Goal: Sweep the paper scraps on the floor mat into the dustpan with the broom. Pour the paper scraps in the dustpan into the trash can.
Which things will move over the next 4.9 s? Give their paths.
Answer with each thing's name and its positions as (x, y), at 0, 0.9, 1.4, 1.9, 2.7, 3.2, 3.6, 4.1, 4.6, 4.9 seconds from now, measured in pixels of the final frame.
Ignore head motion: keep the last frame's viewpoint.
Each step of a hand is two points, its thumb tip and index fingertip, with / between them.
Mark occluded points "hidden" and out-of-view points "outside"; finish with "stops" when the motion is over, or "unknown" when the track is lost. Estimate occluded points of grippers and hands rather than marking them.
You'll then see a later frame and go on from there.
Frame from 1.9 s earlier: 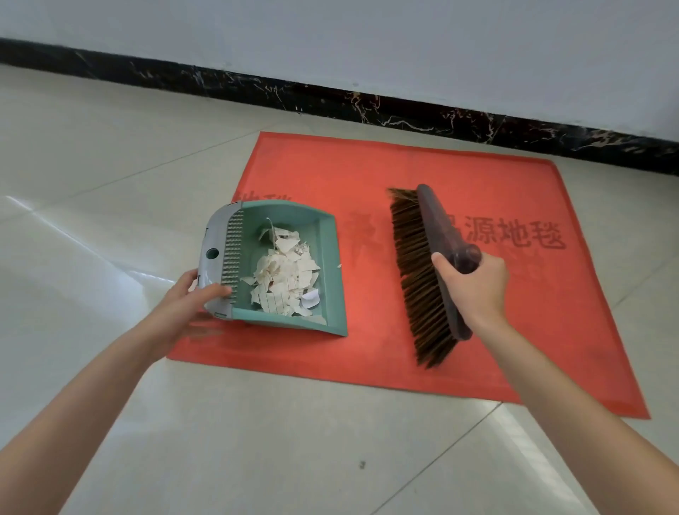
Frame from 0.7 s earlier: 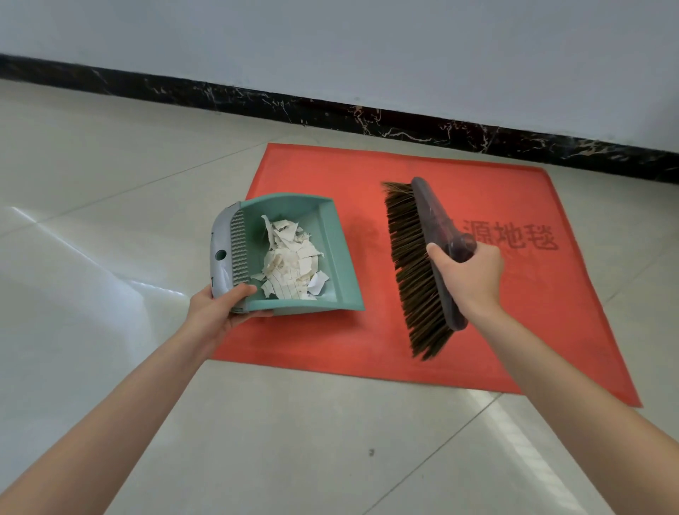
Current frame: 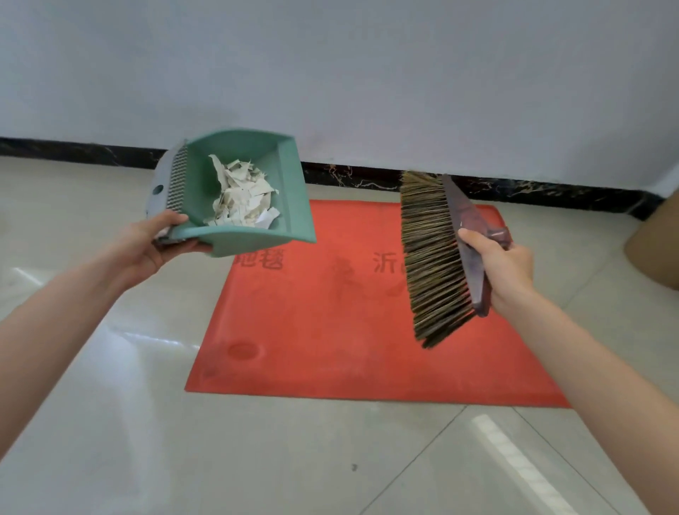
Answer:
green dustpan: (233, 193) (269, 41) outside hidden hidden outside outside outside outside outside
brown bristle broom head: (446, 255) (454, 79) hidden hidden hidden outside outside outside outside outside
pile of white paper scraps: (243, 195) (281, 50) outside hidden hidden outside outside outside outside outside
left hand: (185, 221)/(195, 223) (215, 64)/(219, 77) outside unknown
right hand: (455, 230)/(466, 240) (473, 46)/(477, 68) unknown

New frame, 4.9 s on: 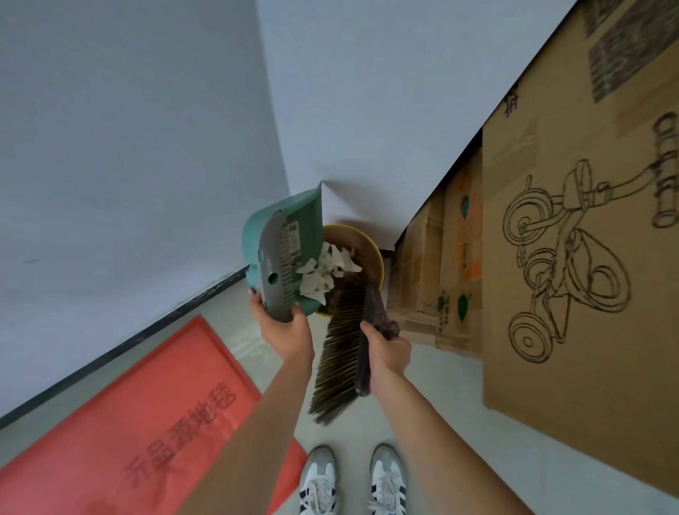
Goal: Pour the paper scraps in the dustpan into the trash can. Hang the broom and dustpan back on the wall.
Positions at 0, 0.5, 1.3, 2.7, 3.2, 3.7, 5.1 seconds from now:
green dustpan: (283, 252) (281, 256) (317, 265) (263, 301) hidden hidden hidden
pile of white paper scraps: (324, 271) (338, 279) (338, 279) (338, 279) (338, 279) hidden hidden
left hand: (297, 307)/(260, 286) (300, 313)/(264, 285) (308, 322)/(280, 283) (241, 349)/(224, 335) unknown
right hand: (363, 323)/(371, 331) (362, 326)/(365, 335) (371, 337)/(375, 341) (349, 332)/(356, 328) unknown

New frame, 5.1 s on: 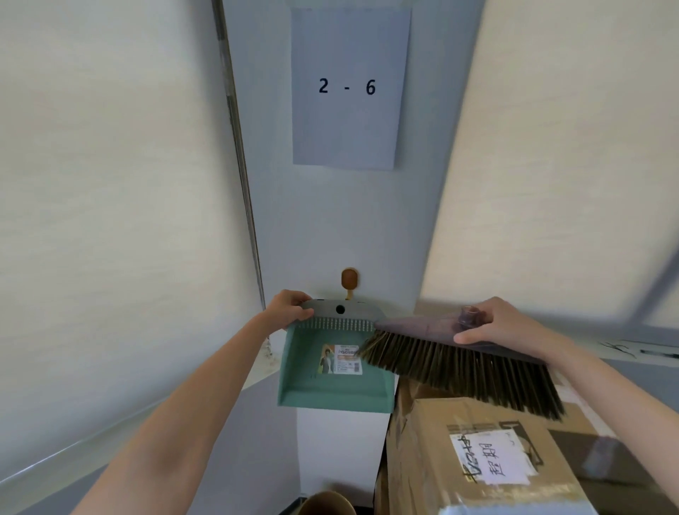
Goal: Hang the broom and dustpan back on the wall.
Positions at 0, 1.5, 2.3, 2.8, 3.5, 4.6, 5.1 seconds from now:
brown bristle broom head: (464, 359) (339, 255) (352, 262) (344, 277) (353, 265) (344, 277) (322, 296)
left hand: (311, 310)/(314, 306) (265, 281)/(261, 266) (299, 266)/(297, 251) (297, 275)/(292, 259) (302, 268)/(292, 258) (295, 281)/(277, 267) (311, 304)/(278, 247)
right hand: (453, 337)/(470, 337) (345, 248)/(353, 224) (356, 253)/(360, 229) (354, 266)/(361, 238) (404, 264)/(410, 250) (399, 275)/(410, 262) (347, 306)/(380, 244)

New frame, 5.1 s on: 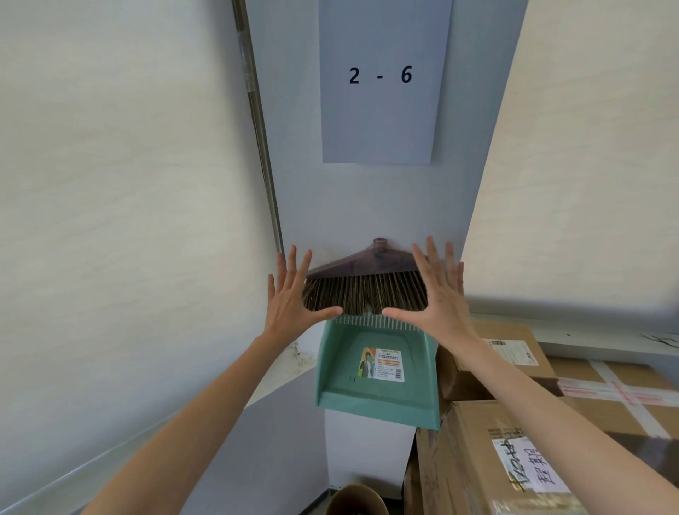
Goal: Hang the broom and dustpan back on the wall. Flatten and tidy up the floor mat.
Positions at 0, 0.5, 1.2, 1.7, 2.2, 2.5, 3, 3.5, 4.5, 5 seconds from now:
left hand: (344, 309)/(306, 250) (302, 345)/(258, 269) outside unknown
right hand: (384, 311)/(417, 244) (329, 344)/(344, 264) outside unknown

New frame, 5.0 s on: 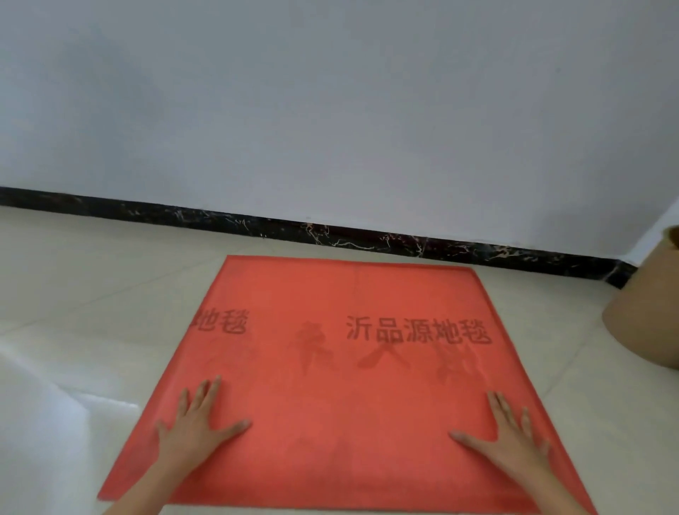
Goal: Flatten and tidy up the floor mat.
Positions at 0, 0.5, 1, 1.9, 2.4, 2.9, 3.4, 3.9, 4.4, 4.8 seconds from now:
red floor mat: (348, 366) (351, 369) (348, 377) (272, 395) (185, 403) (172, 399) (167, 405) (168, 405) (173, 399) (180, 389)
left hand: (251, 421)/(215, 373) (222, 407)/(156, 402) (201, 413)/(156, 416) outside outside outside outside outside outside outside

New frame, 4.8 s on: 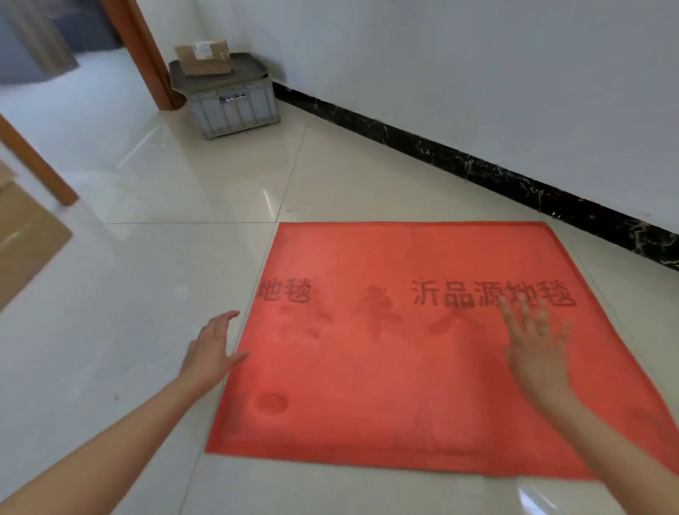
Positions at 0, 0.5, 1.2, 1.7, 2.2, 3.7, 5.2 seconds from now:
left hand: (247, 354)/(234, 316) (249, 426)/(242, 355) (258, 379)/(257, 355) (247, 408)/(255, 359) (231, 451)/(240, 404) (300, 259)/(292, 235) (287, 248)/(290, 241)
right hand: (514, 352)/(508, 303) (265, 422)/(254, 355) (248, 408)/(243, 370) (256, 435)/(246, 394) (262, 418)/(255, 389) (298, 251)/(293, 236) (388, 279)/(378, 249)

